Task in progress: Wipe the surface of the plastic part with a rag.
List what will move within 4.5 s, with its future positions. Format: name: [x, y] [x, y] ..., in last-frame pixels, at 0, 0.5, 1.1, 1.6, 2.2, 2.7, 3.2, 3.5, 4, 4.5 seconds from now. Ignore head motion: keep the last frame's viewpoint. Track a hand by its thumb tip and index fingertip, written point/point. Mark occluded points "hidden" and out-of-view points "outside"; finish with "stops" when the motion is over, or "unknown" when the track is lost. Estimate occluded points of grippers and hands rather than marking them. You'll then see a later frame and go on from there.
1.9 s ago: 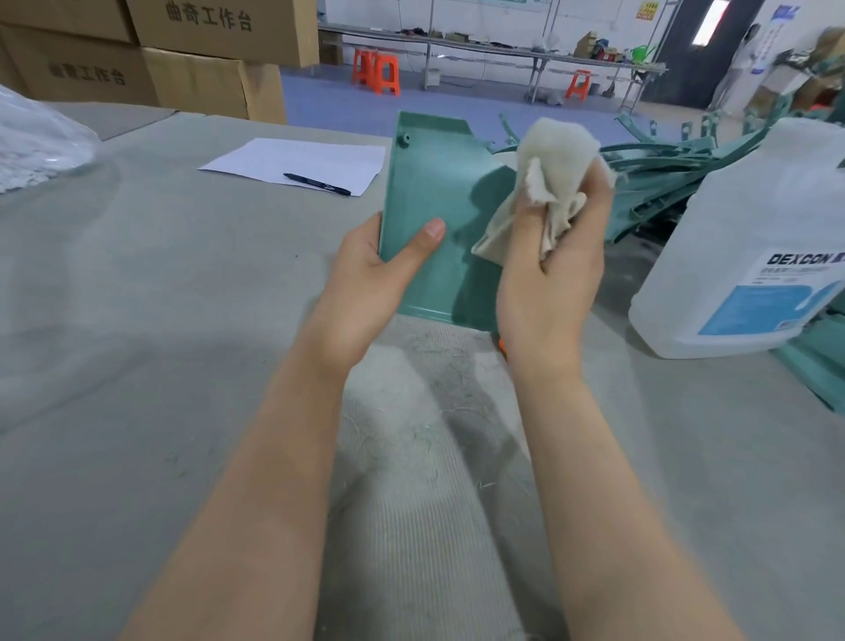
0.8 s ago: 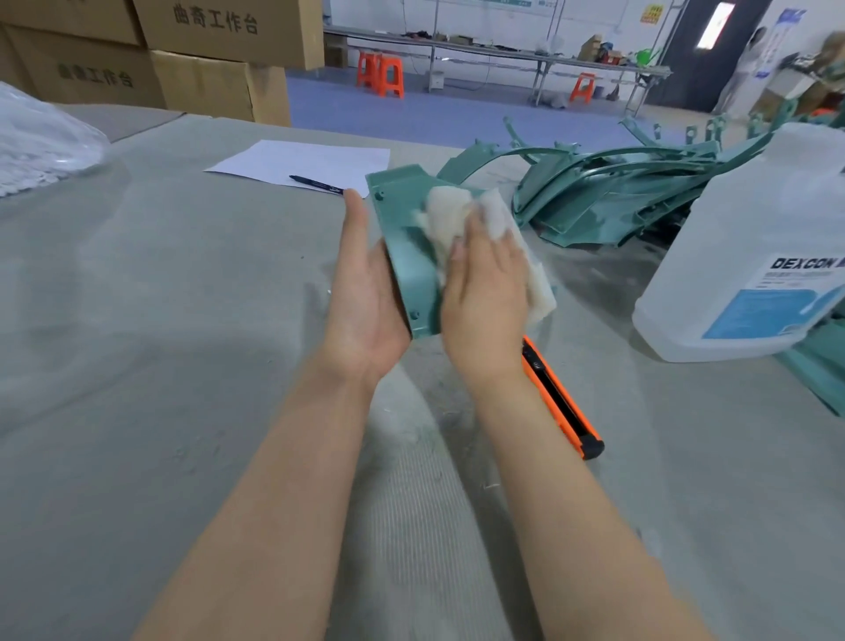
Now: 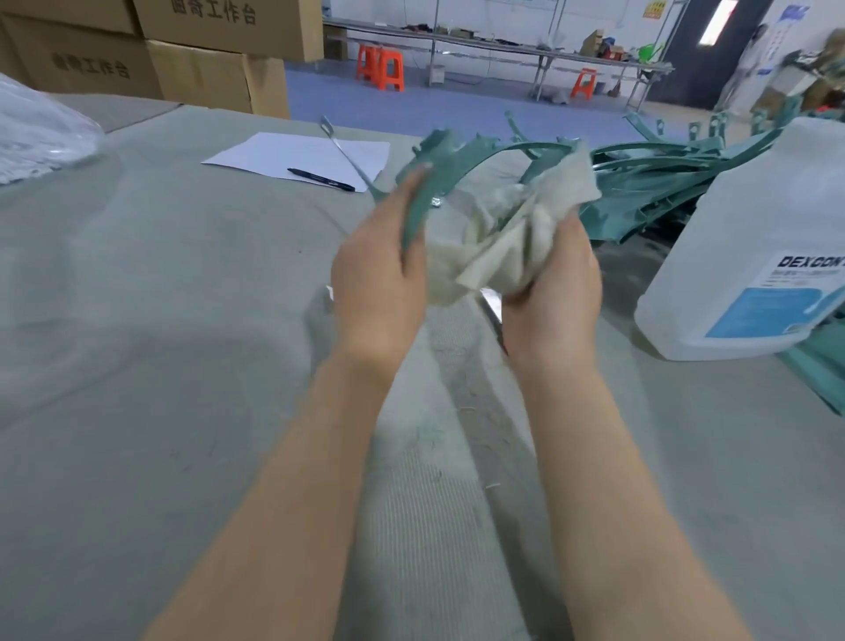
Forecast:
green plastic part: [438, 178] [434, 259] [463, 279] [495, 248] [467, 236] [446, 297] [447, 335] [441, 340] [447, 341] [443, 358]
off-white rag: [515, 231] [502, 301] [565, 267] [424, 232] [410, 240] [561, 227] [489, 262] [474, 263] [537, 242] [463, 267]
left hand: [413, 219]/[416, 173] [461, 327]/[450, 253] [420, 223]/[443, 207] [412, 224]/[444, 189] [394, 207]/[426, 189] [400, 223]/[443, 226] [426, 252]/[456, 275] [425, 259]/[453, 285] [428, 260]/[456, 283] [431, 256]/[461, 279]
right hand: [544, 205]/[521, 208] [503, 301]/[495, 272] [572, 259]/[565, 280] [424, 255]/[434, 199] [405, 265]/[403, 222] [566, 235]/[547, 230] [501, 238]/[515, 293] [469, 269]/[461, 259] [537, 226]/[519, 261] [459, 250]/[481, 299]

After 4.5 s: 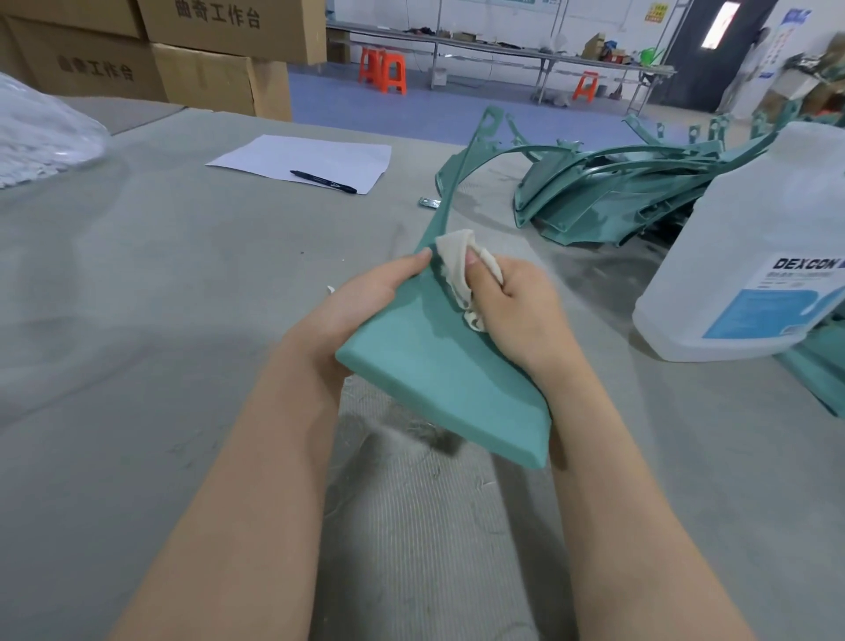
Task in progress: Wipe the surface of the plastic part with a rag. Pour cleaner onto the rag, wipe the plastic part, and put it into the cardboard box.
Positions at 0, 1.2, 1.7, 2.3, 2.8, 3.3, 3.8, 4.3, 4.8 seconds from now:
green plastic part: [442, 357] [502, 452] [440, 431] [446, 373] stops
off-white rag: [462, 268] [560, 279] [587, 290] [566, 242] [678, 234] outside [821, 122] [721, 79] [655, 86]
white cleaner jug with blue label: [757, 254] [757, 254] [757, 254] [757, 254] [757, 254] [794, 257] [765, 246] [718, 207] [683, 219]
left hand: [431, 257]/[460, 280] [501, 352]/[497, 366] [447, 339]/[439, 362] [550, 227]/[518, 199] [730, 239]/[678, 227] [828, 133]/[824, 113] outside/[785, 122] [741, 98]/[737, 101] [684, 97]/[646, 92]
right hand: [459, 251]/[480, 300] [583, 246]/[559, 257] [638, 253]/[619, 261] [582, 234]/[596, 229] [802, 337]/[807, 330] [736, 333]/[757, 337] [734, 316]/[756, 315] [757, 292]/[702, 287] [736, 288]/[690, 287]

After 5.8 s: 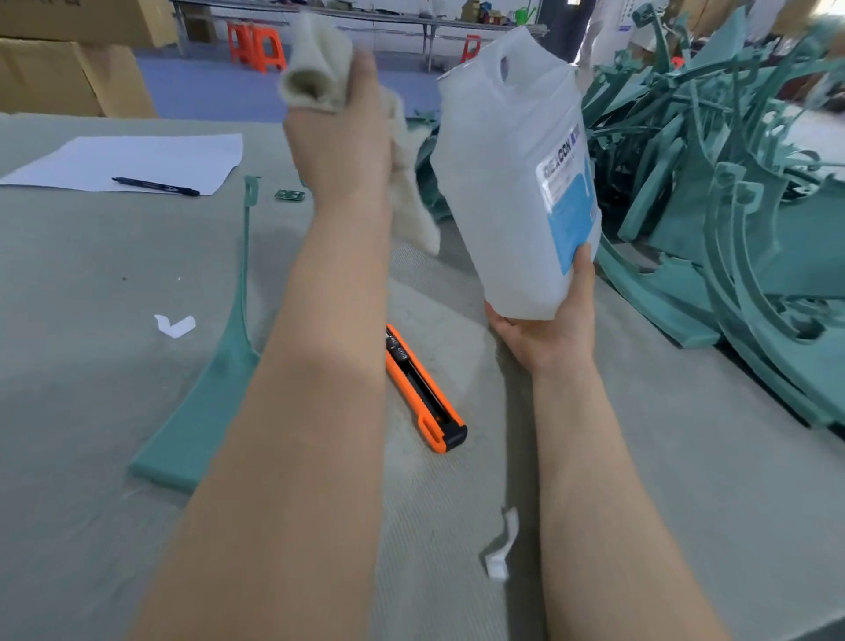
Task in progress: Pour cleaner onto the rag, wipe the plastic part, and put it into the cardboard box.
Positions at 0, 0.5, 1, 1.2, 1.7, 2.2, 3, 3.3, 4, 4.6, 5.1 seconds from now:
off-white rag: [337, 82] [352, 244] [300, 238] [305, 245] [312, 271] [314, 272] [314, 277] [309, 246] [483, 219] [401, 219] [381, 204]
white cleaner jug with blue label: [518, 178] [499, 186] [455, 209] [462, 216] [458, 223] [460, 224] [459, 227] [458, 219] [572, 193] [573, 207] [573, 207]
white jug cap: [415, 302] [415, 302] [415, 302] [415, 302] [415, 302] [415, 302] [415, 302] [415, 302] [415, 302] [415, 302] [462, 161]
left hand: [365, 46]/[357, 78] [345, 221]/[348, 209] [269, 191]/[303, 185] [308, 200]/[340, 201] [328, 240]/[343, 245] [326, 236]/[346, 243] [327, 246]/[355, 247] [314, 215]/[342, 207] [503, 186]/[511, 197] [369, 187]/[378, 194] [348, 162]/[355, 173]
right hand: [571, 239]/[539, 245] [567, 233]/[535, 238] [530, 234]/[514, 243] [533, 230]/[529, 236] [527, 218]/[546, 225] [527, 220]/[546, 230] [529, 220]/[541, 225] [532, 226]/[529, 243] [597, 276]/[558, 305] [511, 252]/[511, 276] [459, 159]/[474, 145]

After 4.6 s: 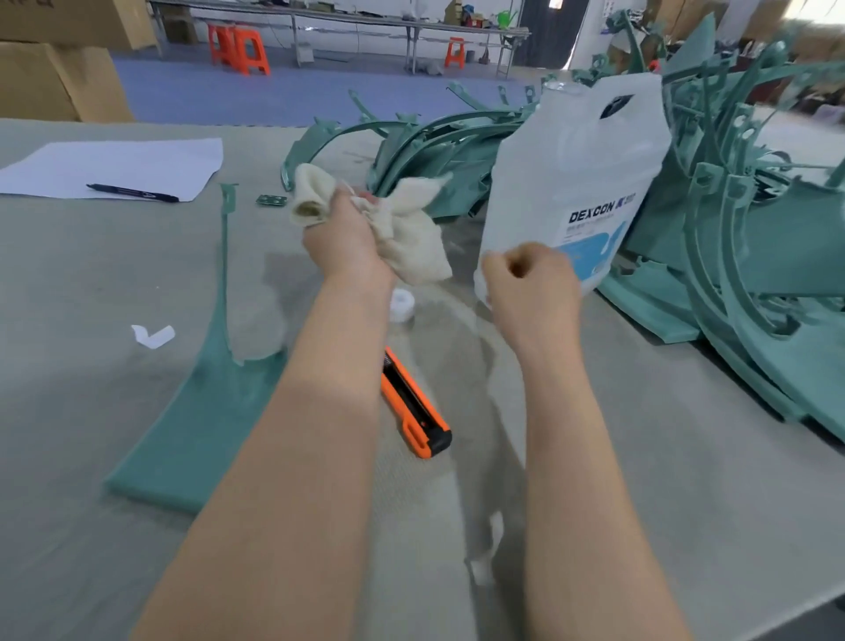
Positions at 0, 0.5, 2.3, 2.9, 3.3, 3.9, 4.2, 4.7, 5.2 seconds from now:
green plastic part: [205, 426] [205, 426] [205, 426] [231, 439] [254, 418] [183, 273] [127, 311] [165, 319] [193, 316]
off-white rag: [383, 225] [363, 210] [472, 233] [279, 272] [295, 293] [142, 280] [234, 230] [301, 249] [298, 254]
white jug cap: [400, 305] [441, 167] [568, 91] stops
left hand: [350, 193]/[359, 200] [329, 168]/[336, 179] [497, 190]/[483, 197] [238, 365]/[180, 358] [238, 327]/[214, 336] [60, 228]/[94, 250] [37, 235]/[72, 267] [50, 232]/[68, 270] [57, 198]/[201, 248]
right hand: [493, 256]/[493, 280] [438, 165]/[453, 150] [565, 150]/[572, 112] [288, 235]/[282, 235] [308, 226]/[288, 245] [146, 311]/[151, 249] [238, 234]/[262, 224] [302, 251]/[307, 238] [301, 254]/[298, 277]

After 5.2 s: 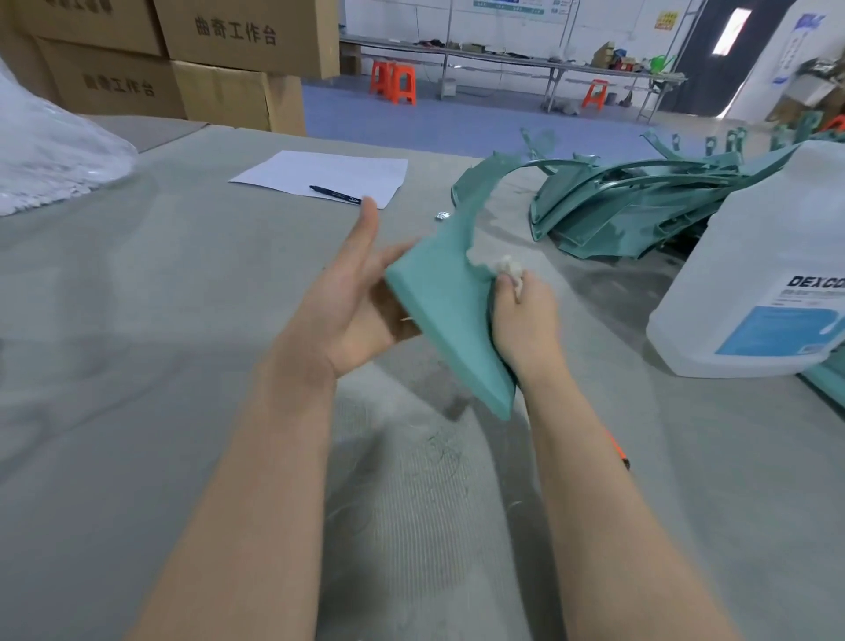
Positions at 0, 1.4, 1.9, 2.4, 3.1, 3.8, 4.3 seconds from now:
green plastic part: [456, 304] [450, 284] [468, 157] [483, 244] [450, 267] [434, 271] [436, 334]
off-white rag: [502, 268] [527, 211] [444, 166] [478, 337] [523, 256] [490, 230] [509, 297]
left hand: [384, 201]/[459, 252] [455, 245]/[463, 259] [398, 170]/[444, 179] [416, 221]/[404, 209] [428, 228]/[468, 226] [397, 219]/[463, 230] [413, 197]/[444, 229]
right hand: [505, 269]/[495, 288] [542, 215]/[524, 212] [434, 191]/[447, 179] [512, 230]/[497, 225] [556, 206]/[529, 203] [491, 251]/[493, 234] [494, 238]/[483, 213]

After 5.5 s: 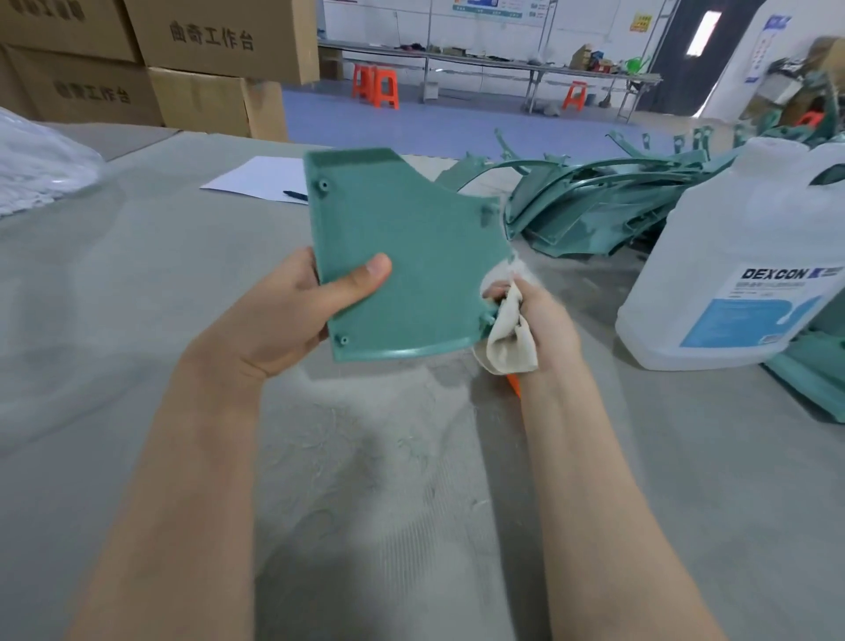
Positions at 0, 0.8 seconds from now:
green plastic part: [407, 258] [234, 192]
off-white rag: [507, 330] [536, 334]
left hand: [387, 261]/[403, 245] [210, 195]/[234, 176]
right hand: [502, 278]/[492, 286] [583, 274]/[560, 301]

